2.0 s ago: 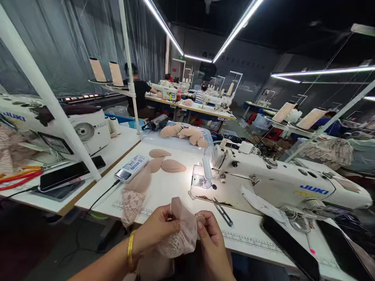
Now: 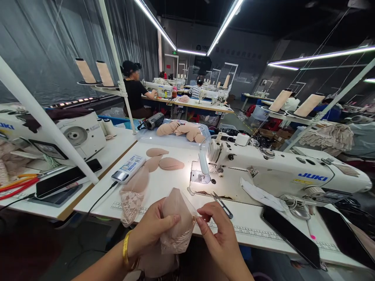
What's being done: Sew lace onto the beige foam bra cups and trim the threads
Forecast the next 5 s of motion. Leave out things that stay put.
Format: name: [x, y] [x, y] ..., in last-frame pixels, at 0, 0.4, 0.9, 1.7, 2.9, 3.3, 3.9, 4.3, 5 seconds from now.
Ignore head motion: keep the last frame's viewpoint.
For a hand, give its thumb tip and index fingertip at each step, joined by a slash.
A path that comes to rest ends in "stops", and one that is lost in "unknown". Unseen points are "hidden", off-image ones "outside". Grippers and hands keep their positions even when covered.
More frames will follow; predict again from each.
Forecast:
beige bra cup with lace: [178, 222] [178, 221] [177, 223] [178, 226] [177, 231] [179, 232] [173, 229] [174, 231] [172, 244]
left hand: [183, 216]/[185, 210] [186, 220]/[186, 207] [185, 218]/[188, 204] [185, 216]/[184, 214] [187, 228]/[185, 222] [189, 227]/[190, 226] [180, 219]/[182, 220] [181, 227]/[179, 228] [188, 235]/[190, 237]
right hand: [201, 217]/[199, 218] [200, 213]/[199, 222] [199, 215]/[197, 224] [200, 229]/[193, 219] [196, 222]/[197, 232] [201, 220]/[197, 226] [201, 222]/[195, 216] [188, 226]/[193, 233] [196, 237]/[195, 248]

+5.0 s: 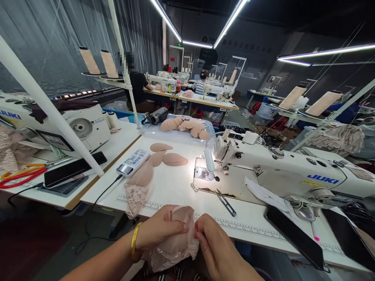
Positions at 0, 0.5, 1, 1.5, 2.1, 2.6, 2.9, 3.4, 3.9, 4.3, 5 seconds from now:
beige bra cup with lace: [178, 238] [176, 239] [178, 219] [180, 234] [179, 237] [184, 228] [183, 228] [182, 230] [180, 229] [177, 235] [182, 222]
left hand: [194, 231]/[195, 232] [193, 222]/[185, 221] [184, 194]/[184, 201] [192, 213]/[185, 216] [194, 215]/[183, 218] [197, 219]/[183, 219] [182, 219]/[175, 219] [182, 213]/[176, 215] [186, 214]/[176, 210] [189, 224]/[179, 217] [190, 226]/[179, 219]
right hand: [201, 232]/[200, 243] [204, 225]/[202, 235] [201, 238]/[204, 244] [192, 225]/[193, 226] [198, 228]/[193, 227] [205, 228]/[203, 213] [209, 209]/[206, 212] [210, 208]/[209, 206] [210, 210]/[214, 204] [193, 220]/[192, 230] [197, 217]/[195, 227]

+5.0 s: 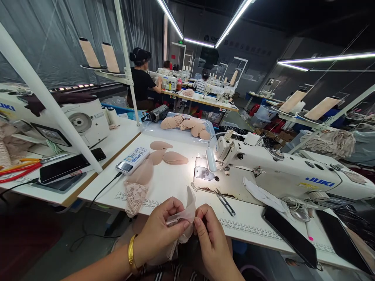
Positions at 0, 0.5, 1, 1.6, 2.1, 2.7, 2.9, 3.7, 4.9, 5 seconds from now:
beige bra cup with lace: [183, 221] [183, 234] [183, 233] [182, 231] [179, 233] [172, 234] [171, 217] [178, 233] [177, 220] [175, 220]
left hand: [193, 225]/[181, 218] [183, 204]/[181, 216] [195, 222]/[191, 219] [195, 227]/[187, 225] [192, 224]/[185, 222] [194, 213]/[184, 215] [182, 192]/[177, 195] [190, 222]/[188, 224] [186, 195]/[187, 206] [181, 193]/[186, 199]
right hand: [199, 216]/[197, 226] [203, 224]/[199, 232] [202, 225]/[200, 232] [201, 228]/[200, 238] [206, 229]/[203, 239] [200, 240]/[199, 250] [196, 244]/[196, 255] [199, 230]/[198, 234] [195, 227]/[197, 240] [190, 228]/[195, 240]

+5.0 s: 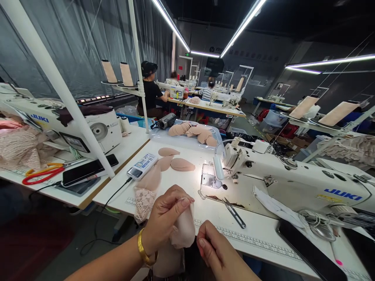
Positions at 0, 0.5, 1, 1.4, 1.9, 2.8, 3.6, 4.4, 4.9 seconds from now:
beige bra cup with lace: [183, 226] [190, 229] [188, 231] [188, 233] [188, 228] [154, 221] [151, 218] hidden hidden
beige bra cup with floral lace: [147, 193] [147, 193] [147, 193] [147, 193] [147, 193] [147, 193] [147, 193] [154, 206] [176, 221]
sheer pale mesh piece: hidden hidden hidden hidden hidden [198, 177] [194, 197] [189, 156] [189, 156]
left hand: [189, 200]/[194, 205] [200, 204]/[204, 208] [198, 203]/[190, 220] [198, 208]/[182, 224] [190, 193]/[183, 209] [160, 185]/[163, 190] [158, 194]/[162, 189] [155, 201]/[155, 206] [186, 209]/[181, 214]
right hand: [198, 237]/[203, 250] [201, 229]/[205, 212] [203, 221]/[203, 221] [212, 216]/[214, 223] [296, 217]/[302, 225] [192, 167]/[192, 173] [173, 181]/[177, 187] [178, 196]/[181, 187] [186, 224]/[185, 201]

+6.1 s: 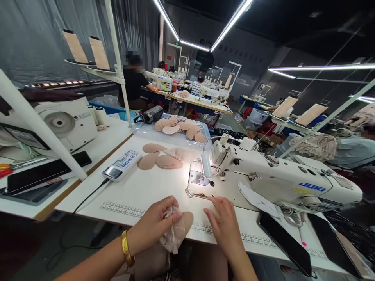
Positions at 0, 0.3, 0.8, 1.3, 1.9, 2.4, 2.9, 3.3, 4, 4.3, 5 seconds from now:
beige bra cup with floral lace: [176, 228] [174, 229] [175, 234] [169, 252] [165, 250] [165, 251] [164, 251] [162, 255] [168, 250] stops
black thread snips: [214, 201] [214, 209] [193, 231] [199, 228] [188, 230] [187, 229] [186, 229] [182, 230] [196, 232] [189, 232] [184, 229]
left hand: [182, 213]/[175, 216] [181, 213]/[177, 218] [181, 220]/[179, 202] [180, 225]/[176, 227] [177, 223]/[176, 227] [178, 223]/[177, 229] [177, 225]/[176, 230] [177, 229]/[176, 233] [177, 223]/[176, 229] [177, 224]/[178, 229] [177, 227]/[177, 233]
right hand: [207, 208]/[207, 200] [215, 204]/[211, 209] [186, 227]/[187, 236] [190, 223]/[188, 238] [189, 233]/[185, 222] [189, 233]/[185, 223] [189, 234]/[185, 223] [188, 233]/[182, 223] [189, 232]/[187, 223] [190, 234]/[186, 225] [188, 233]/[182, 227]

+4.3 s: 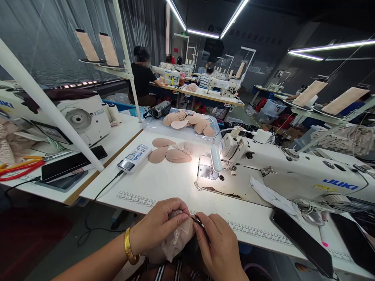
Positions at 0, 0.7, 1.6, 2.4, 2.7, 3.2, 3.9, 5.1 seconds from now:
beige bra cup with floral lace: [178, 236] [176, 237] [179, 233] [174, 237] [177, 238] [184, 235] [184, 204] [186, 224]
black thread snips: [199, 222] [194, 219] [206, 225] [195, 220] [195, 219] [209, 221] [220, 234] [196, 220]
right hand: [199, 224]/[195, 215] [197, 224]/[191, 217] [201, 225]/[199, 213] [199, 224]/[194, 215] [197, 223]/[192, 217] [199, 220]/[201, 232] [202, 225]/[200, 220] [198, 223]/[194, 213]

